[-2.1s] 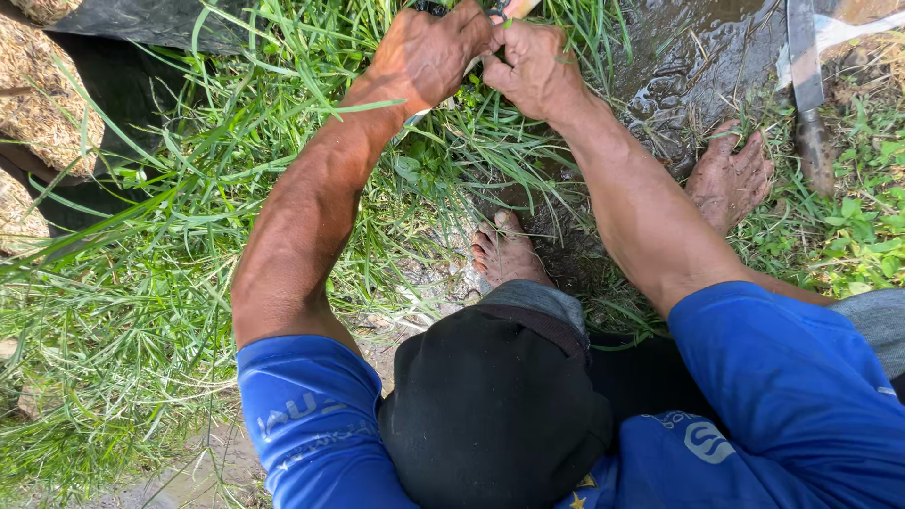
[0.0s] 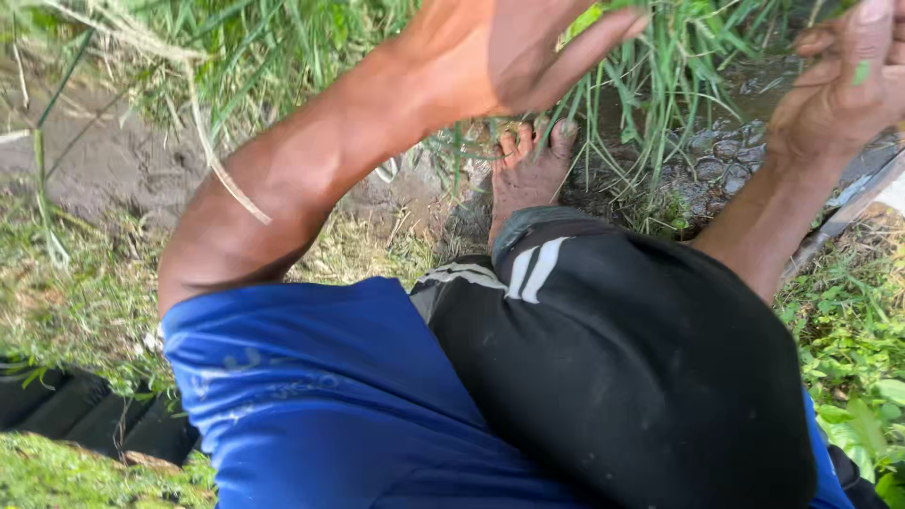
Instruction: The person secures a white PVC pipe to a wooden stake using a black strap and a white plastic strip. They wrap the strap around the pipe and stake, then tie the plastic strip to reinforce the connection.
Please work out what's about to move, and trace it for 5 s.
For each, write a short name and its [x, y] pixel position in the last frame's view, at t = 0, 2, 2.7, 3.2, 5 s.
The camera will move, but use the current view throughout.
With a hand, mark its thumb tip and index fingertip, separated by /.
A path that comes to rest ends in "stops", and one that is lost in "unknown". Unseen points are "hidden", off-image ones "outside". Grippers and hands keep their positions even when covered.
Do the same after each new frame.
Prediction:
short white plastic strip: hidden outside [844, 102] [839, 94] outside
left hand: [578, 60]/[560, 33] outside outside outside outside
right hand: [875, 10]/[854, 18] outside outside outside unknown

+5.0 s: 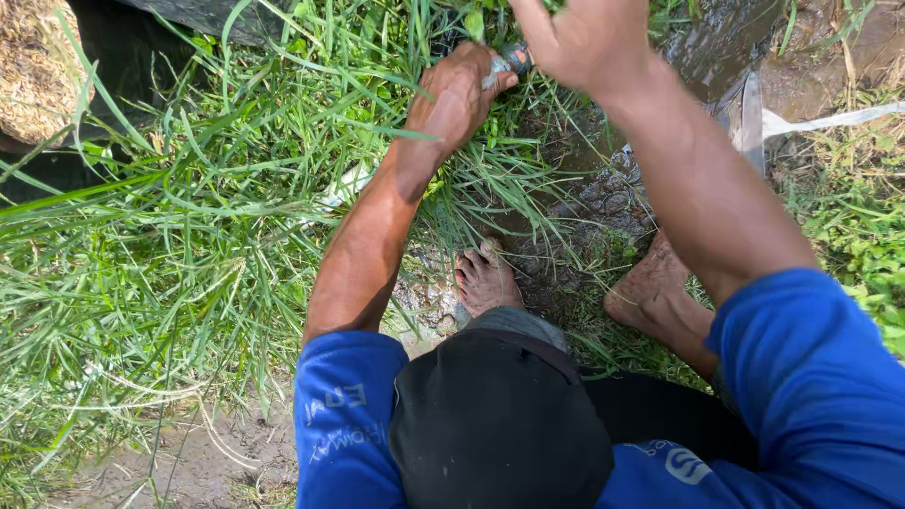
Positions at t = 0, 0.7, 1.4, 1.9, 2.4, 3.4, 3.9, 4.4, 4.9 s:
short white plastic strip: [493, 68] [494, 78] [514, 98] [493, 68] [490, 33] [511, 67] [519, 72] [514, 85] [513, 69]
left hand: [512, 83]/[492, 68] [513, 88]/[496, 79] [503, 78]/[492, 74] [506, 84]/[493, 73] [511, 75]/[495, 64] [493, 23]/[492, 18] unknown

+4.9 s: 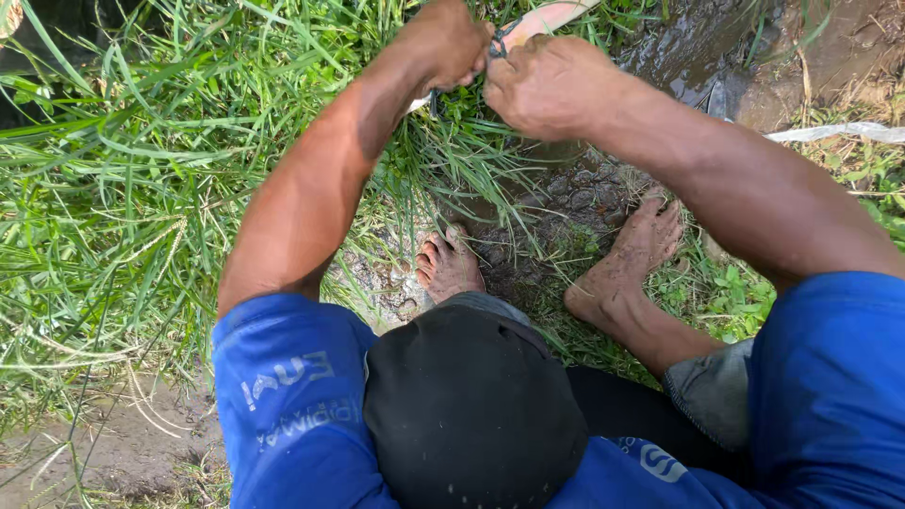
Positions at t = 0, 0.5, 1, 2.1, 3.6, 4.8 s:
short white plastic strip: [496, 49] [500, 109] [496, 88] hidden [464, 53] [499, 55]
left hand: [488, 32]/[472, 58] [478, 63]/[494, 75] [478, 67]/[493, 74] [481, 73]/[487, 86] [459, 72]/[449, 55] [487, 49]/[487, 67]
right hand: [508, 99]/[520, 88] [491, 23]/[490, 25] [510, 120]/[527, 112] [472, 60]/[462, 62] [444, 50]/[435, 53] [508, 72]/[508, 60]

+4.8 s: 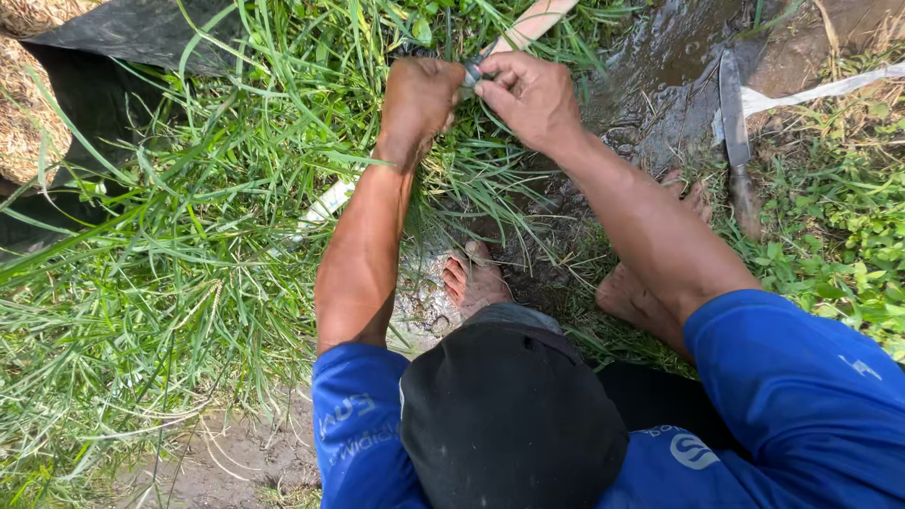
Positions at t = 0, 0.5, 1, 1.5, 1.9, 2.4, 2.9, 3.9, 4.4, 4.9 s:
machete knife: [737, 141] [737, 141] [737, 141] [737, 141] [737, 141] [737, 141] [737, 141] [737, 141] [710, 154] [714, 165]
short white plastic strip: [471, 76] [470, 81] [460, 81] [433, 73] [433, 77] [453, 72] [462, 75] [455, 120] stops
left hand: [461, 72]/[464, 88] [460, 67]/[463, 67] [445, 79]/[450, 74] [423, 70]/[426, 70] [423, 64]/[425, 62] [445, 75]/[443, 84] [454, 87]/[446, 96] [451, 128]/[433, 131] [461, 230]/[450, 216] [449, 304]/[449, 302]
right hand: [485, 90]/[483, 78] [479, 81]/[476, 74] [465, 76]/[465, 79] [438, 73]/[449, 74] [445, 73]/[450, 74] [467, 68]/[484, 70] [475, 53]/[483, 44] [655, 168]/[682, 144] [700, 212]/[721, 188] [692, 186]/[707, 177]

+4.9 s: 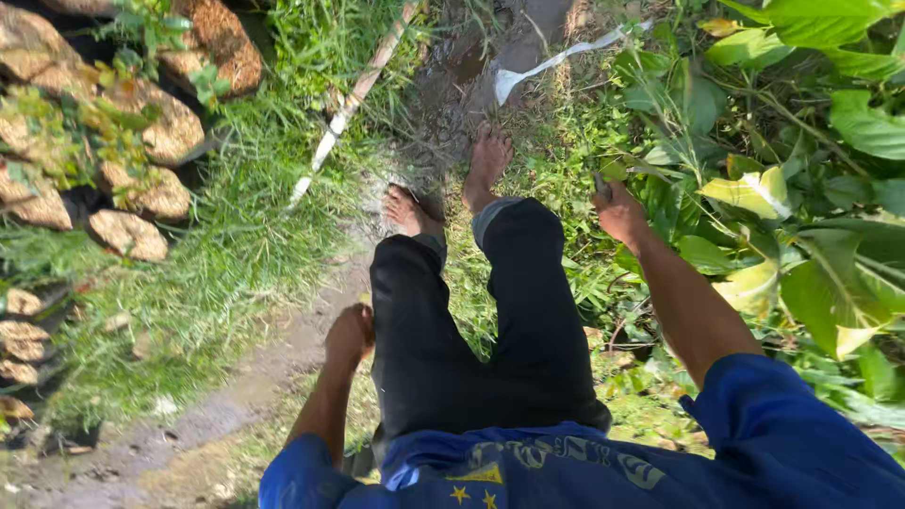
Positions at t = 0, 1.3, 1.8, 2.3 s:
machete knife: [595, 173] [576, 243] stops
long white plastic strip: [568, 52] [619, 62] [426, 176] hidden
left hand: [368, 315]/[370, 315] [370, 135]/[355, 124] [388, 182]/[378, 145] unknown
right hand: [585, 193]/[599, 186] [611, 93]/[585, 94] [442, 212]/[440, 210] [614, 246]/[639, 222]

